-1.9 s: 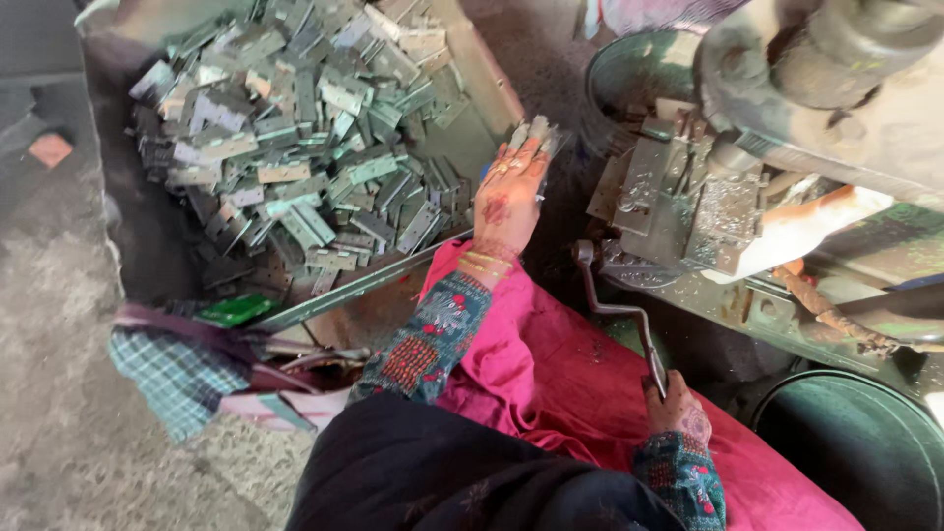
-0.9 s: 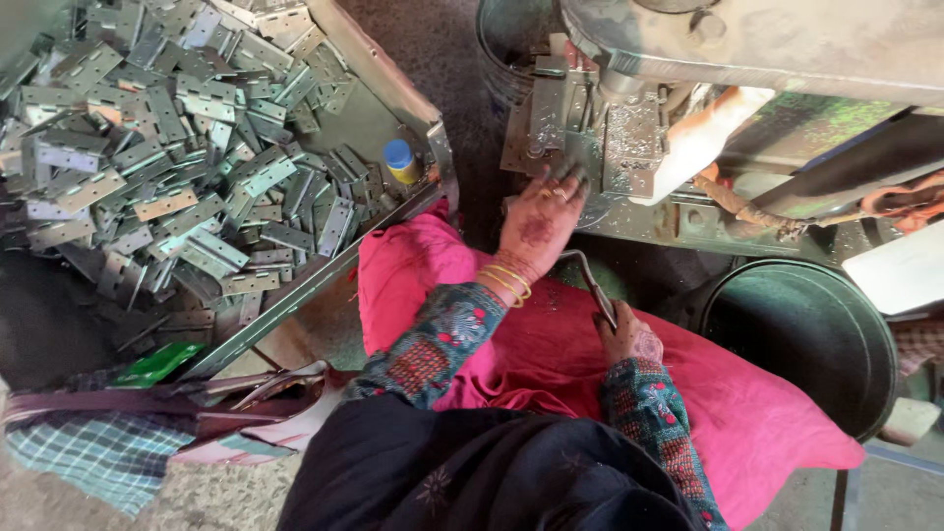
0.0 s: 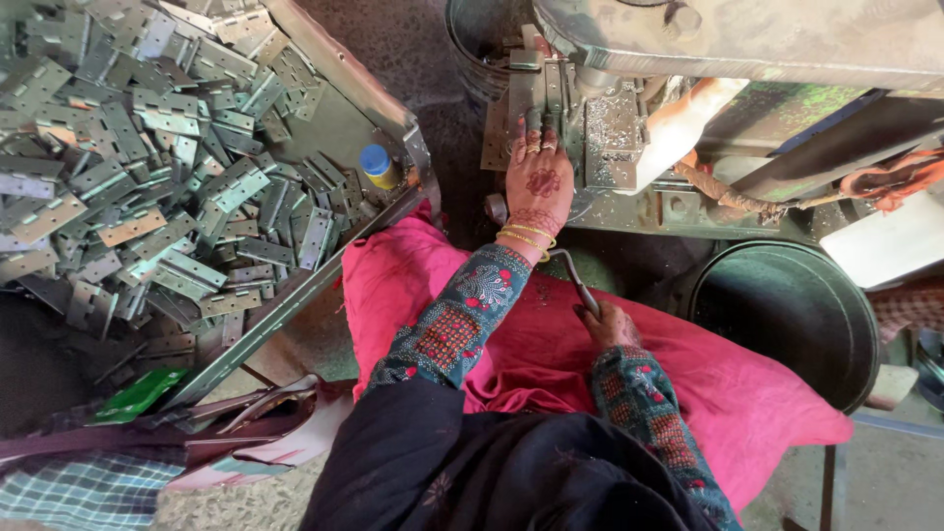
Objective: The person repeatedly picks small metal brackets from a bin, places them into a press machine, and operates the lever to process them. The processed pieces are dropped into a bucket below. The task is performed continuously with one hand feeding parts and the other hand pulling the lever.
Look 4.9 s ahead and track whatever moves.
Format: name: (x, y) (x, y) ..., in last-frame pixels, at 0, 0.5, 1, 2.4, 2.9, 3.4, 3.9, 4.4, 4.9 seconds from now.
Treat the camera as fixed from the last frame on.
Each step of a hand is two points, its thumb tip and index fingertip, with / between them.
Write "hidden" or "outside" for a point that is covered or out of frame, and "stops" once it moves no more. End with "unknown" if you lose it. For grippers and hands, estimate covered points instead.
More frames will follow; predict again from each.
bent metal press lever: (563, 254) (557, 252) (558, 258) (662, 241) (615, 238) (566, 242) (553, 250) stops
small stack of metal hinges: (549, 115) (540, 114) (543, 104) (604, 158) (578, 157) (530, 136) (534, 117) (536, 97) (535, 88)
left hand: (555, 157)/(549, 135) (554, 156)/(546, 140) (549, 151)/(545, 136) (594, 228)/(610, 186) (579, 194)/(590, 165) (550, 195)/(543, 169) (544, 153)/(543, 139) (547, 134)/(540, 118) (549, 127)/(544, 114)
right hand: (574, 307)/(589, 316) (572, 301)/(588, 300) (571, 310)/(587, 315) (665, 269)/(681, 263) (624, 271)/(638, 265) (591, 273)/(602, 275) (570, 302)/(587, 310) (571, 292)/(590, 291) (571, 298)/(586, 304)

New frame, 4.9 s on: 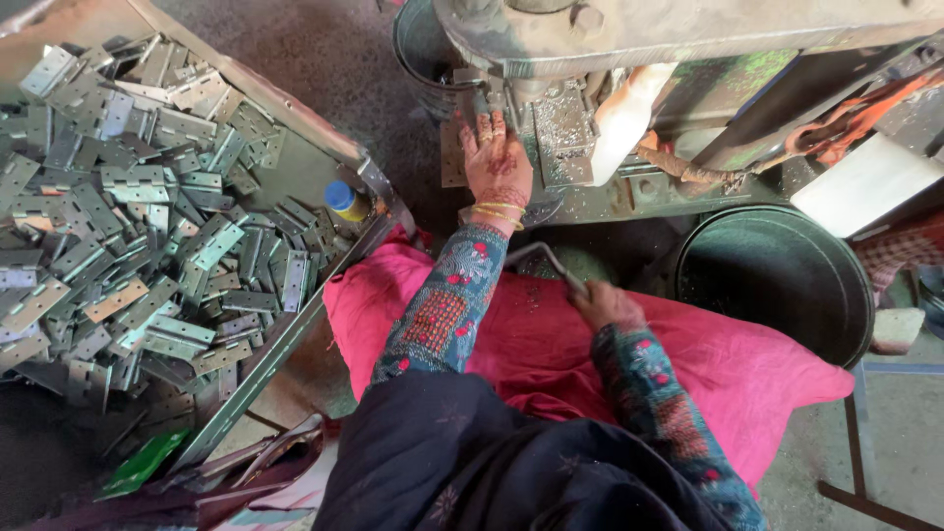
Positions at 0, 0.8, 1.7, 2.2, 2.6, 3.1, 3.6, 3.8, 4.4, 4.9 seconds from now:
bent metal press lever: (540, 248) (542, 246) (580, 244) (581, 248) (577, 247) (585, 241) (539, 232) stops
small stack of metal hinges: hidden hidden hidden hidden hidden hidden (489, 162) (508, 144) (504, 137) (497, 125)
right hand: (566, 297)/(583, 300) (566, 300)/(582, 303) (619, 299)/(630, 288) (621, 305)/(630, 290) (617, 301)/(628, 286) (625, 298)/(634, 284) (587, 287)/(595, 272) (581, 288)/(588, 270) (577, 281)/(584, 269) (574, 281)/(584, 278)

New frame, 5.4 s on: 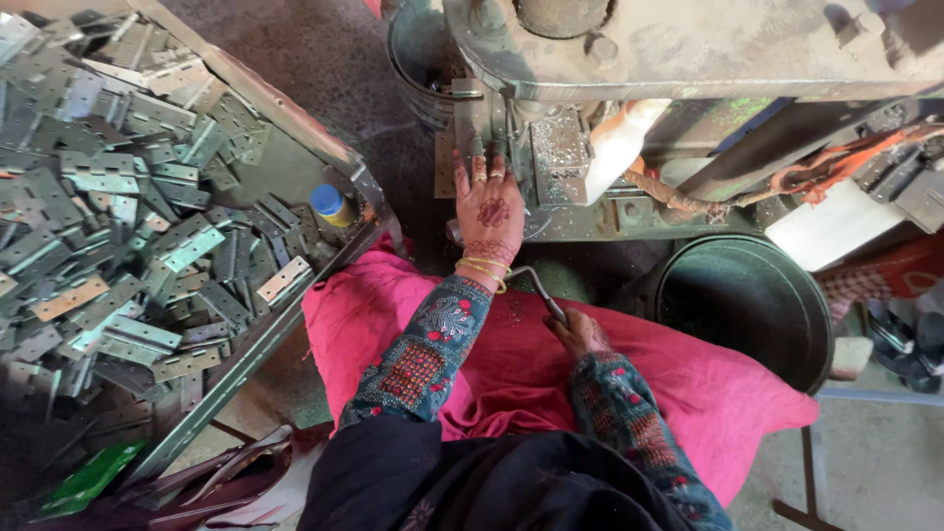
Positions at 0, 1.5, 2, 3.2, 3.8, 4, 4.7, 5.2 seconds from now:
small stack of metal hinges: (493, 148) (485, 122) (485, 110) (493, 158) (494, 143) (492, 142) (481, 117) (480, 112)
left hand: (510, 185)/(505, 173) (501, 160)/(497, 146) (502, 152)/(499, 139) (512, 198)/(504, 178) (506, 184)/(501, 173) (509, 175)/(501, 162) (505, 158)/(499, 145) (507, 151)/(502, 140)
right hand: (547, 319)/(564, 327) (544, 321)/(560, 322) (546, 325)/(561, 326) (555, 308)/(578, 298) (553, 319)/(574, 323) (549, 321)/(567, 325) (548, 319)/(562, 317) (546, 316)/(559, 313)

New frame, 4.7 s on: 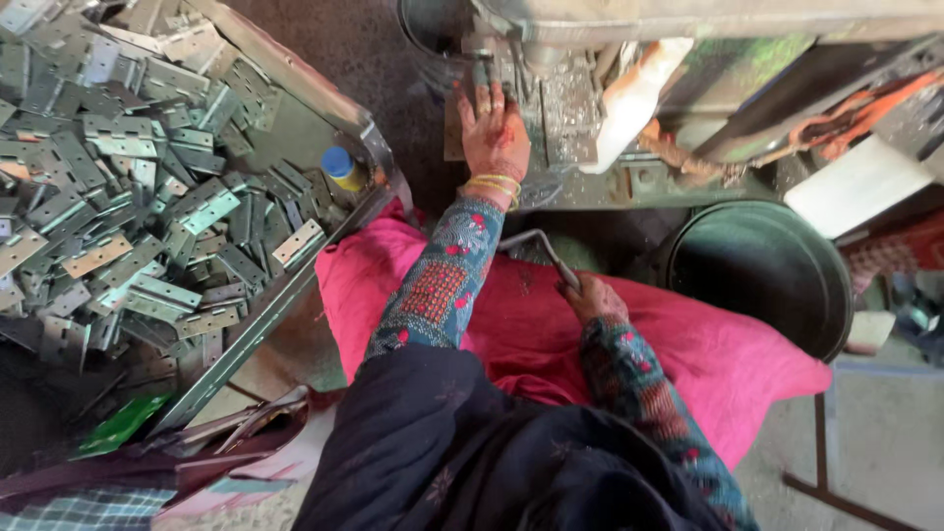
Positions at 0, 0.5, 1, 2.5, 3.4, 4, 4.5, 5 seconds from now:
small stack of metal hinges: hidden hidden hidden (285, 270) (513, 141) (500, 106) (501, 94) (490, 84)
left hand: (514, 123)/(509, 111) (516, 117)/(511, 105) (509, 136)/(503, 122) (291, 277)/(283, 262) (510, 172)/(506, 139) (521, 148)/(514, 141) (518, 137)/(510, 121) (514, 127)/(506, 117)

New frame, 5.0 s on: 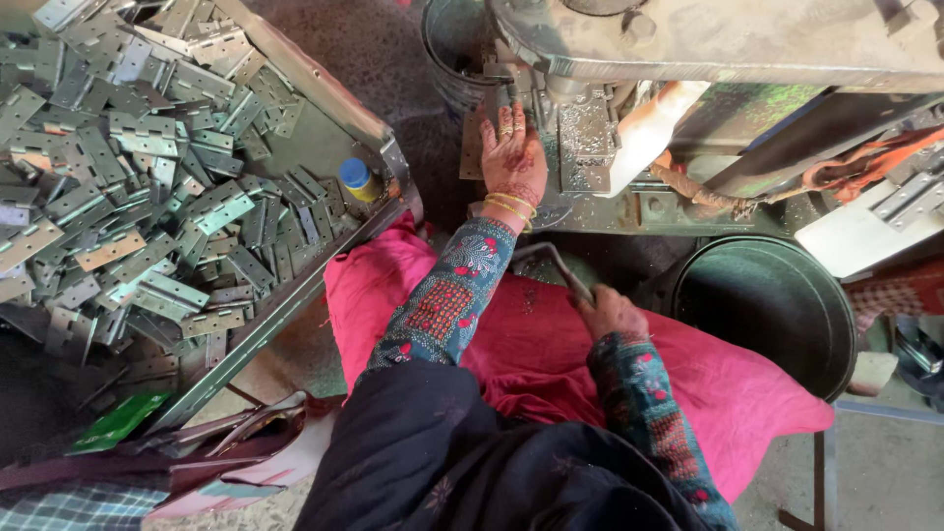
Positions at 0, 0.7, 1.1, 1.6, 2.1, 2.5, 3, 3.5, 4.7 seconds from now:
small stack of metal hinges: (512, 103) (515, 88) (519, 185) (532, 157) (519, 148) (523, 128) (520, 129) (522, 125) (518, 105)
left hand: (533, 146)/(526, 135) (529, 131)/(526, 116) (530, 240)/(530, 201) (551, 196)/(544, 165) (539, 194)/(531, 175) (537, 164)/(534, 152) (533, 165)/(531, 155) (533, 163)/(529, 153) (529, 151)/(525, 149)
right hand: (570, 302)/(586, 306) (563, 309)/(578, 316) (584, 274)/(600, 268) (580, 280)/(598, 269) (574, 289)/(595, 279) (566, 307)/(583, 311) (561, 305)/(576, 309) (558, 306)/(574, 314) (574, 300)/(593, 307)

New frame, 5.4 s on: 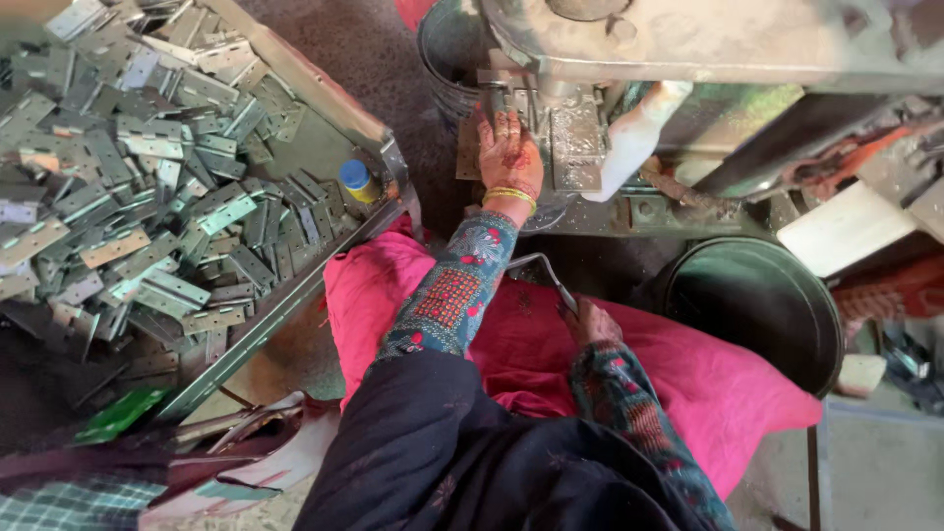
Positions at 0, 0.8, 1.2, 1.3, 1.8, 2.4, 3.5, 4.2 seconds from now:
small stack of metal hinges: (504, 106) (506, 115) (468, 188) (397, 191) hidden hidden hidden hidden
small stack of metal hinges: hidden hidden hidden hidden hidden (291, 235) (541, 162) (522, 125)
left hand: (525, 141)/(517, 126) (521, 151)/(517, 138) (462, 196)/(457, 176) (397, 201)/(386, 189) (317, 216)/(304, 201) (313, 247)/(291, 235) (544, 206)/(546, 179) (536, 167)/(528, 149)

